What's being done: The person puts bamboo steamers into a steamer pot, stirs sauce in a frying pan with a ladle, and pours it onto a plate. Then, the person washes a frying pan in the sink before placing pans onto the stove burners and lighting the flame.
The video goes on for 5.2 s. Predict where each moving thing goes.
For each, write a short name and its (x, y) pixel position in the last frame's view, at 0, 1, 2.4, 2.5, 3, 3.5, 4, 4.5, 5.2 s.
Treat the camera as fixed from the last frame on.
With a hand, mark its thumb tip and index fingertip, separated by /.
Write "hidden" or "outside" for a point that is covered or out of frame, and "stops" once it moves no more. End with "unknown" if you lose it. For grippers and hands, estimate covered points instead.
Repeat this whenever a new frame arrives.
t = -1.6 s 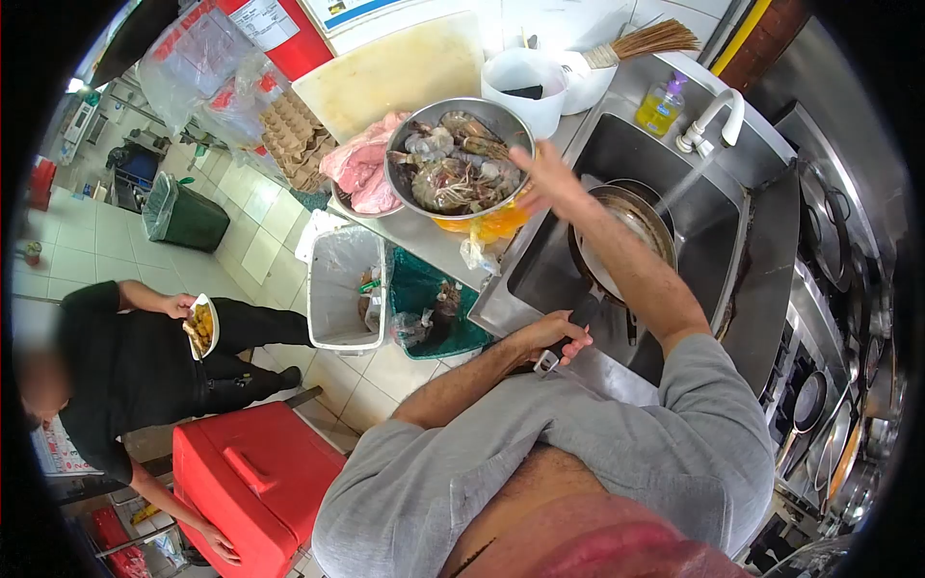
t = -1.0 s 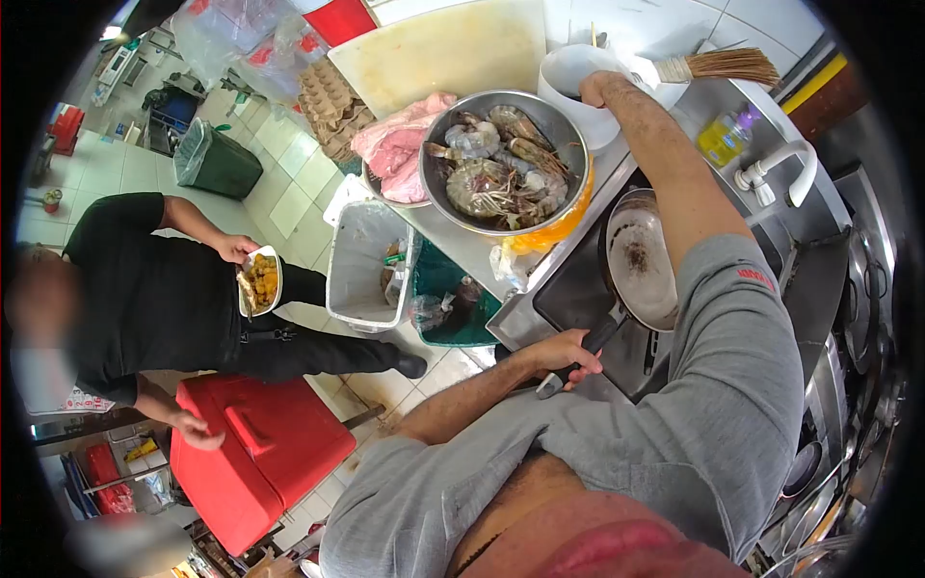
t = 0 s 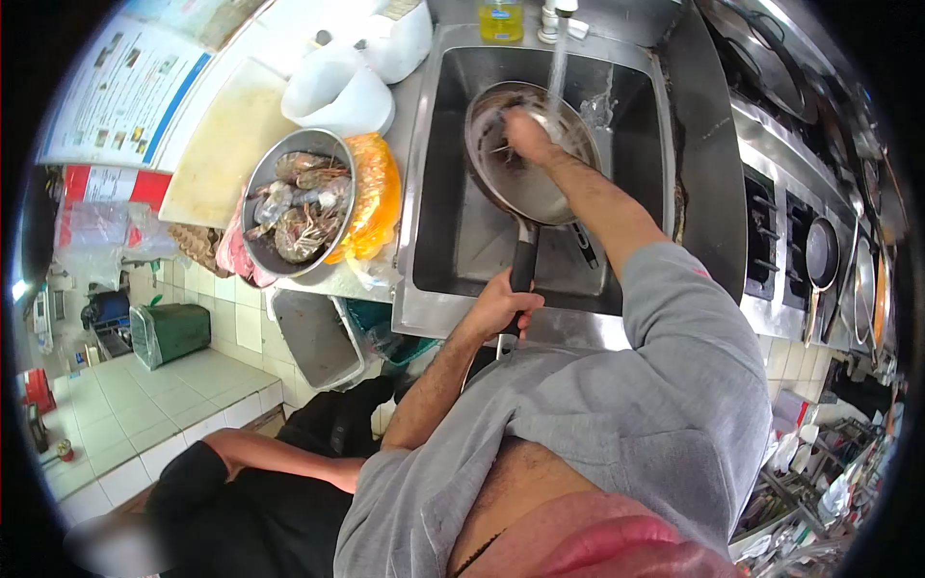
steel frying pan with black handle: (532, 155) (500, 180) (570, 152) (577, 137) (576, 144) (577, 129) (550, 130) (559, 126) (577, 121)
left hand: (540, 303)/(527, 289) (516, 302)/(505, 297) (528, 274)/(526, 265) (534, 278)/(528, 266) (537, 291)/(529, 279) (540, 268)/(534, 258) (535, 281)/(525, 271) (535, 265)/(529, 253) (501, 239)/(501, 221)
right hand: (522, 133)/(514, 125) (481, 71)/(478, 64) (539, 74)/(535, 71) (515, 118)/(511, 123) (509, 73)/(505, 94) (532, 63)/(526, 55) (565, 54)/(550, 67) (552, 72)/(550, 69) (577, 131)/(580, 137)

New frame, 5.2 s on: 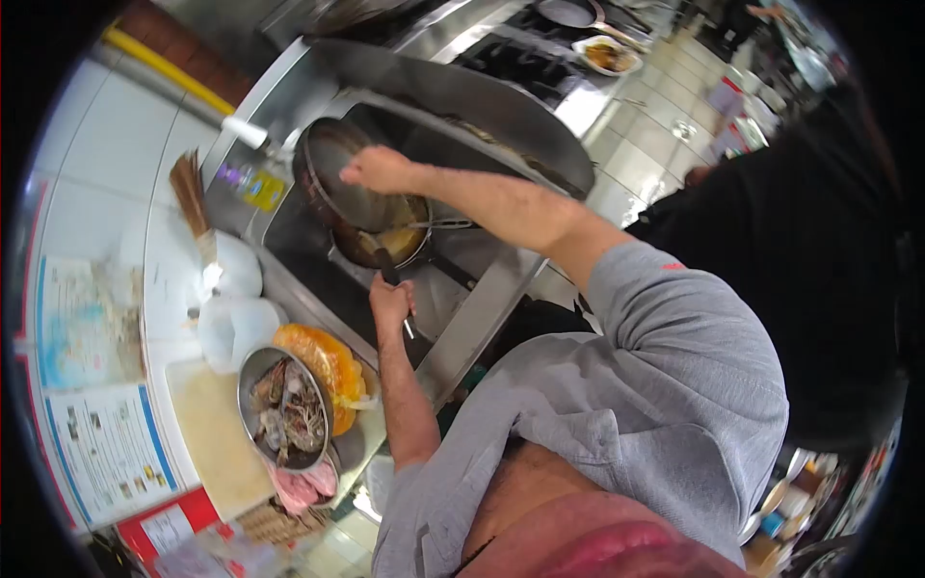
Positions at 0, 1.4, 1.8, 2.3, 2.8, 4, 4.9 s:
steel frying pan with black handle: (347, 176) (363, 195) (344, 191) (352, 187) (343, 188) (342, 190) (351, 180)
left hand: (407, 283)/(395, 275) (411, 218)/(401, 239) (402, 224)/(399, 238) (406, 228)/(403, 239) (403, 232)/(401, 243) (408, 227)/(405, 237) (411, 237)/(410, 252)
right hand: (344, 179)/(354, 180) (618, 347)/(617, 341) (612, 337)/(611, 336) (641, 259)/(647, 214) (638, 98)/(644, 63) (615, 273)/(607, 259) (489, 142)/(503, 159)

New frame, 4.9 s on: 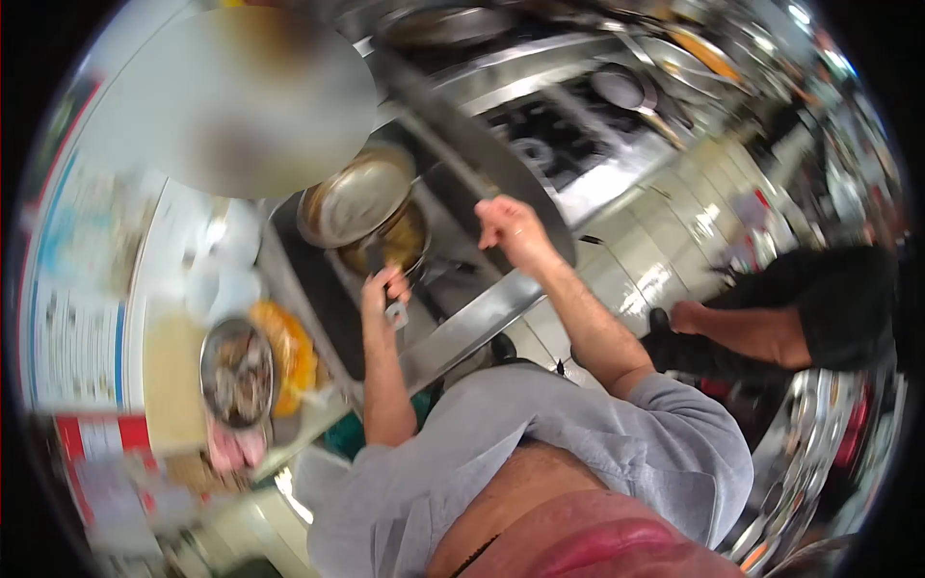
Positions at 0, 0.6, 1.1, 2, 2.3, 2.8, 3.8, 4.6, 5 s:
steel frying pan with black handle: (357, 198) (359, 205) (366, 209) (364, 205) (363, 204) (367, 205) (369, 204) (431, 98) (515, 60)
left hand: (393, 265)/(388, 278) (413, 269)/(406, 268) (422, 283)/(415, 283) (416, 271)/(408, 271) (417, 271)/(409, 272) (417, 271)/(410, 270) (423, 284)/(418, 284) (430, 267)/(419, 305) (616, 161)/(602, 178)
right hand: (481, 205)/(489, 223) (381, 131)/(378, 136) (322, 136)/(334, 128) (328, 149)/(328, 129) (331, 147)/(328, 127) (331, 146)/(330, 126) (320, 129)/(325, 138) (626, 296)/(607, 266) (712, 410)/(704, 393)

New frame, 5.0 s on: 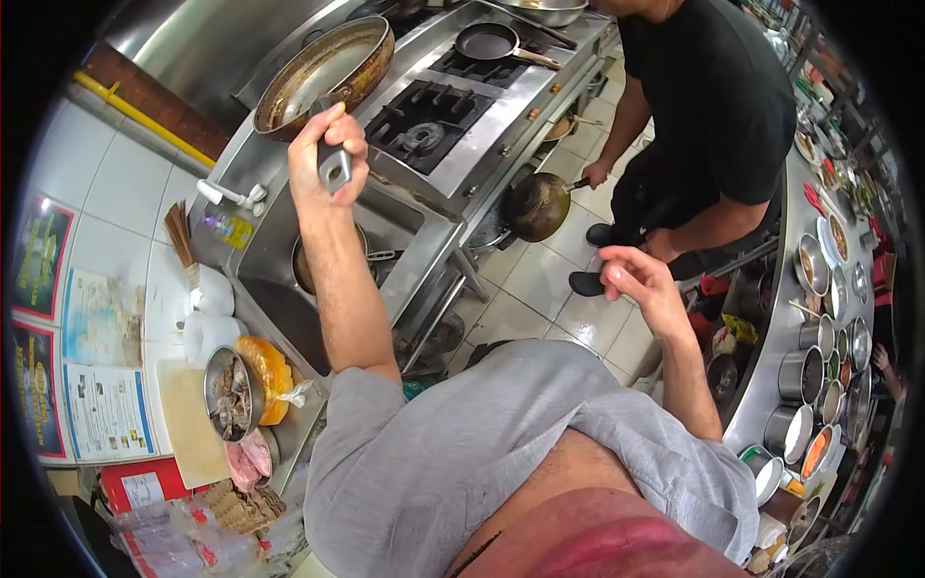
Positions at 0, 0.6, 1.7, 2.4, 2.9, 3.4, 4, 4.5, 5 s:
steel frying pan with black handle: (324, 77) (424, 91) (416, 101) stops
long black lighter: hidden hidden hidden hidden hidden hidden hidden (634, 64) (501, 84)
dark stove knob: hidden hidden hidden hidden hidden (483, 180) (483, 180) (465, 207) (478, 188)
left hand: (334, 108)/(327, 124) (481, 109)/(481, 115) (778, 399)/(784, 392) unknown
right hand: (609, 270)/(599, 257) (743, 292)/(738, 263) unknown

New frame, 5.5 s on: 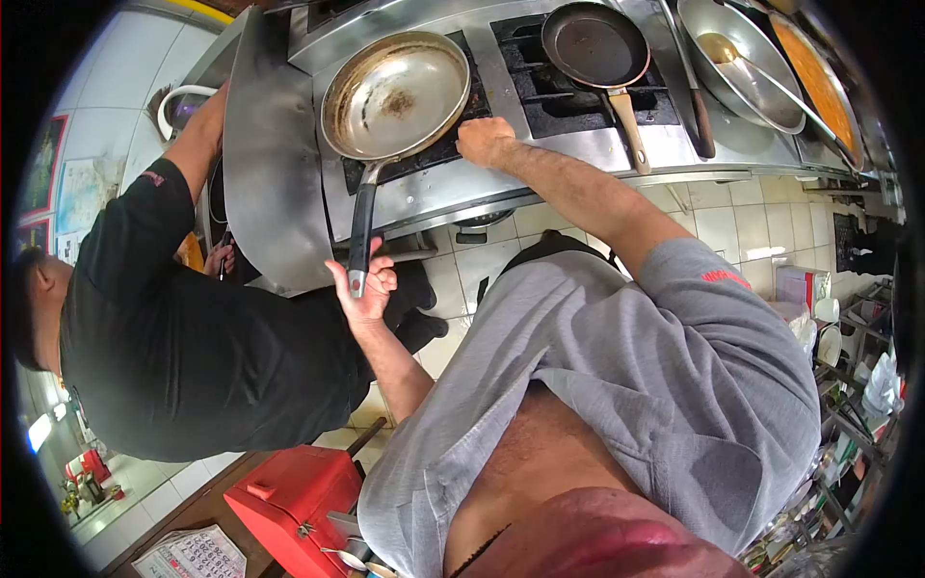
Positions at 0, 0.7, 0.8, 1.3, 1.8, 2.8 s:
small black frying pan with wooden handle: (594, 45) (594, 45) (594, 45) (594, 45) (608, 53) (664, 233)
long black lighter: (460, 133) (557, 155) (609, 157) (757, 230) (768, 279) (718, 379)
left hand: (333, 260)/(381, 240) (464, 238)/(490, 231) (533, 227)/(544, 222) (654, 137)/(647, 151) (644, 147)/(641, 148) (639, 267)/(635, 267)
right hand: (468, 143)/(469, 140) (565, 179)/(587, 180) (609, 183)/(625, 187) (760, 249)/(749, 256) (767, 291)/(755, 300) (712, 390)/(700, 393)

